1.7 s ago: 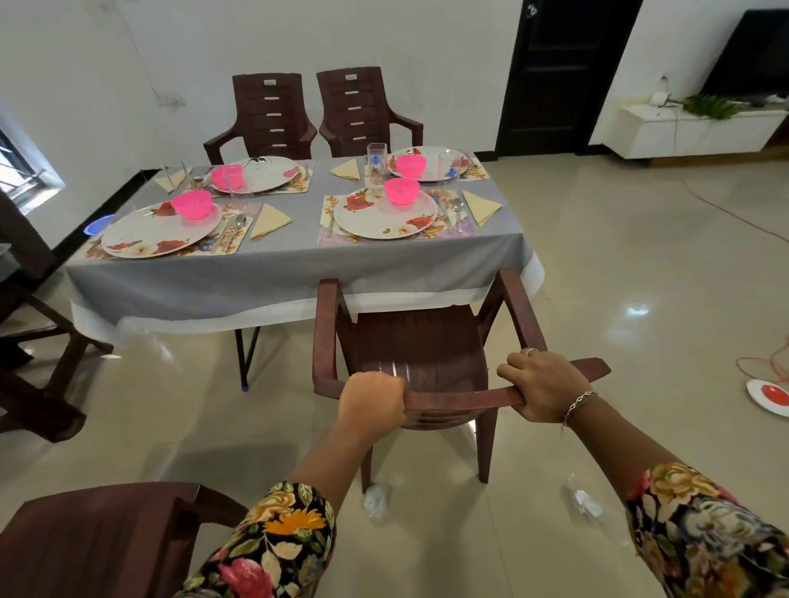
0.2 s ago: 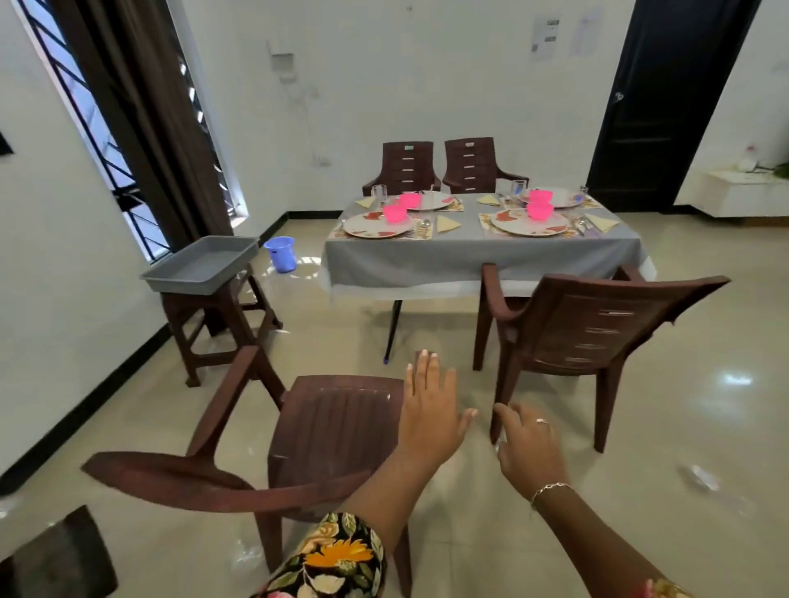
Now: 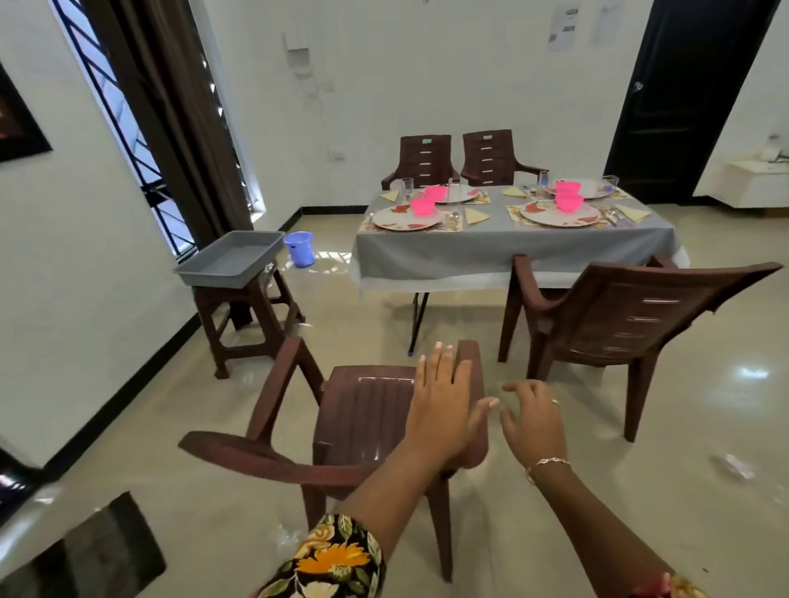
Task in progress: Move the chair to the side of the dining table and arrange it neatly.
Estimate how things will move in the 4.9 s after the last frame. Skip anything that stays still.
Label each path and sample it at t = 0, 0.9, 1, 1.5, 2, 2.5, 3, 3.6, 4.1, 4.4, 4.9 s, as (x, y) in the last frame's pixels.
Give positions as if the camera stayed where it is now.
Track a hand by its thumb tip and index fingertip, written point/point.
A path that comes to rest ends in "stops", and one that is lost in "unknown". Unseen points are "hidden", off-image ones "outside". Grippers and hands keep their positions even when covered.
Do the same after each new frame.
brown plastic armchair: (357, 432) (311, 445) (314, 439) (352, 384) (391, 320) (410, 295) (415, 277) (420, 270) (422, 268) (424, 261) (425, 334)
left hand: (492, 390)/(462, 380) (274, 459)/(283, 459) (283, 452)/(295, 451) (330, 394)/(340, 392) (367, 336)/(367, 335) (387, 309)/(387, 310) (397, 288)/(397, 289) (409, 276)/(408, 276) (410, 277)/(409, 276) (419, 289)/(425, 258) (510, 367)/(532, 345)
right hand: (503, 414)/(504, 394) (385, 493)/(379, 483) (392, 483)/(385, 477) (428, 422)/(419, 409) (449, 337)/(448, 338) (465, 318)/(461, 308) (469, 292)/(467, 289) (478, 287)/(473, 278) (477, 286)/(472, 278) (479, 288)/(473, 263) (583, 428)/(578, 379)

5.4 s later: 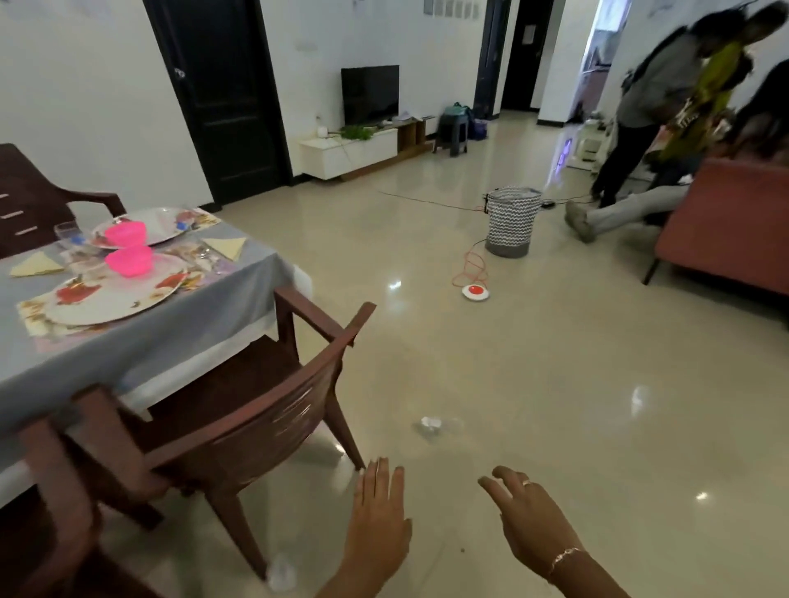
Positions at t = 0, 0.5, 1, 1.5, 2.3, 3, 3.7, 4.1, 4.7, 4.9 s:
left hand: (410, 574)/(397, 487) (444, 354)/(422, 335) (425, 280)/(407, 277) (388, 239)/(372, 239) (288, 202)/(276, 205) (206, 176)/(196, 180) (127, 149)/(116, 152) (76, 138)/(65, 140) outside outside
right hand: (522, 565)/(482, 498) (514, 362)/(485, 337) (475, 282)/(455, 269) (433, 228)/(419, 220) (316, 198)/(306, 192) (225, 169)/(216, 164) (149, 148)/(141, 145) (100, 147)/(93, 145) (25, 156)/(15, 151) outside

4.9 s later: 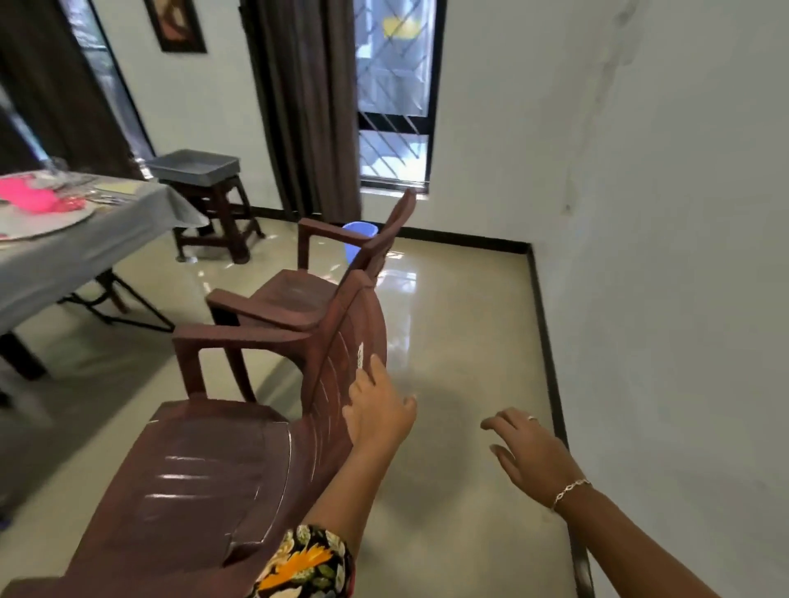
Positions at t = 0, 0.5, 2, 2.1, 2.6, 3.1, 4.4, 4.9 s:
brown plastic armchair: (265, 450) (255, 463) (192, 460) (177, 458) (119, 454) (70, 446) (5, 424) (5, 421)
left hand: (411, 389)/(369, 351) (392, 393)/(368, 343) (249, 430)/(243, 433) (223, 432)/(218, 436) (111, 439)/(108, 443) (26, 431)/(28, 436) outside outside
right hand: (495, 460)/(483, 434) (409, 351)/(395, 336) (300, 333)/(289, 342) (285, 333)/(274, 342) (240, 344)/(220, 343) (176, 341)/(155, 340) (80, 326)/(57, 323) (83, 328)/(56, 323)

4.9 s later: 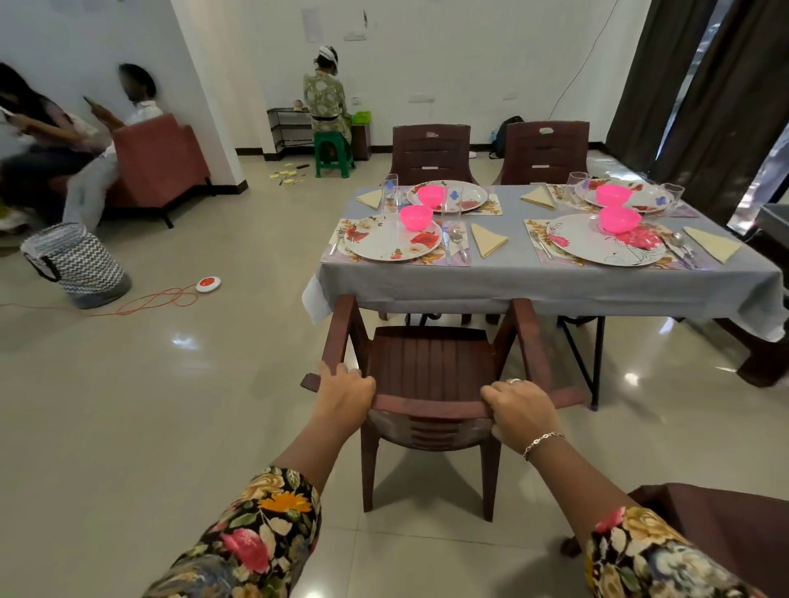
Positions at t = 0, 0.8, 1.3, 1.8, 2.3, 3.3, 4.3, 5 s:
brown plastic armchair: (721, 530) (721, 530) (721, 530) outside outside (749, 573) (670, 445) (641, 401)
left hand: (359, 394)/(362, 382) outside unknown
right hand: (510, 440)/(497, 420) outside unknown

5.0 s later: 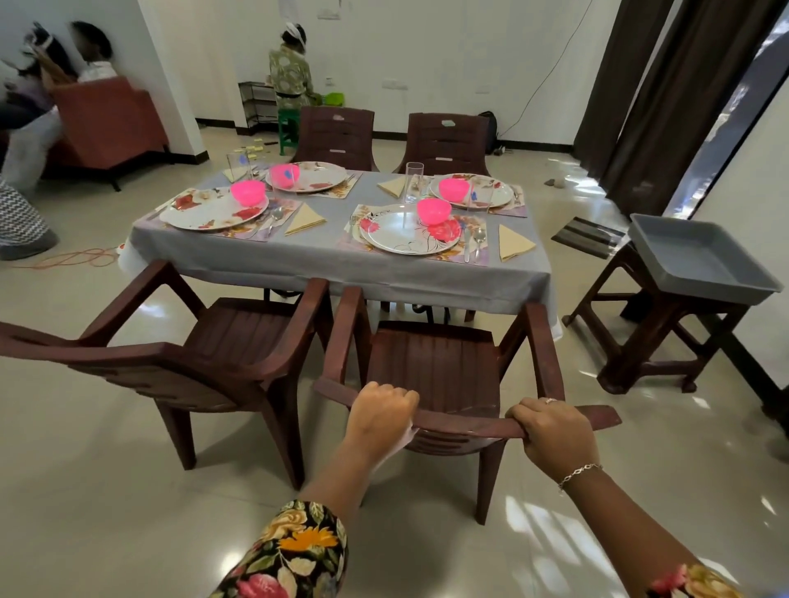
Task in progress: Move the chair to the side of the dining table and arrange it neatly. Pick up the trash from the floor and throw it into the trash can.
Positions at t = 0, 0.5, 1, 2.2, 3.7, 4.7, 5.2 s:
brown plastic armchair: (434, 388) (436, 385) (507, 372) stops
left hand: (413, 449)/(403, 427) (414, 442)/(404, 419) (373, 592)/(356, 504) outside outside outside outside/(688, 590)
right hand: (530, 443)/(518, 433) (528, 439)/(517, 429) (539, 588)/(518, 502) outside outside outside outside

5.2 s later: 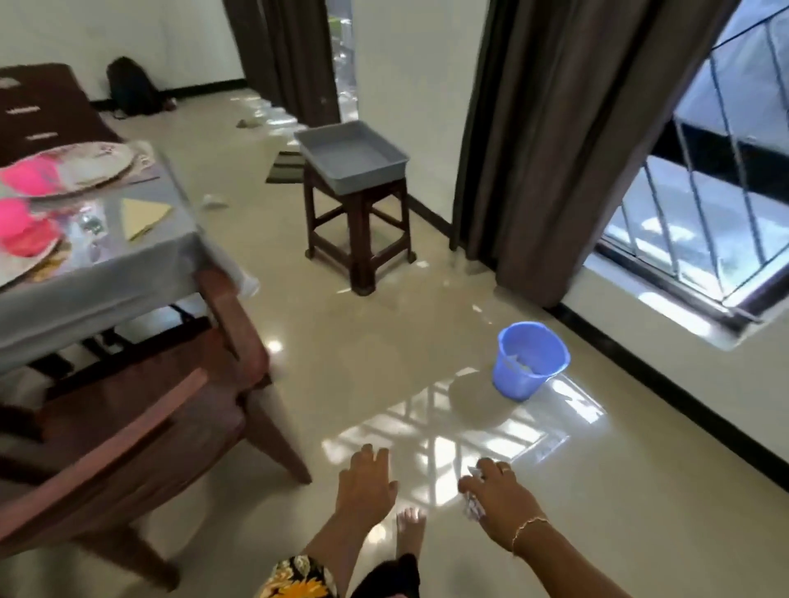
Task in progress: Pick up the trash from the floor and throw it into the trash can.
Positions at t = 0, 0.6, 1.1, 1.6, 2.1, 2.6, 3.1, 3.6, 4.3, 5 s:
crumpled white paper ball: (475, 498) (554, 322) (557, 303) hidden hidden hidden hidden hidden hidden hidden
left hand: (399, 479)/(385, 448) (502, 310)/(494, 300) (530, 292)/(520, 287) (489, 253)/(479, 251) (366, 206)/(354, 208) (273, 171)/(263, 175) (221, 126)/(214, 131) (190, 113)/(184, 118) (165, 116)/(161, 122) (184, 195)/(182, 199)
right hand: (472, 499)/(456, 482) (552, 339)/(542, 319) (563, 313)/(557, 292) (532, 267)/(526, 258) (394, 207)/(385, 199) (298, 170)/(293, 165) (248, 127)/(246, 124) (216, 111)/(216, 111) (194, 120)/(192, 121) (212, 201)/(205, 200)

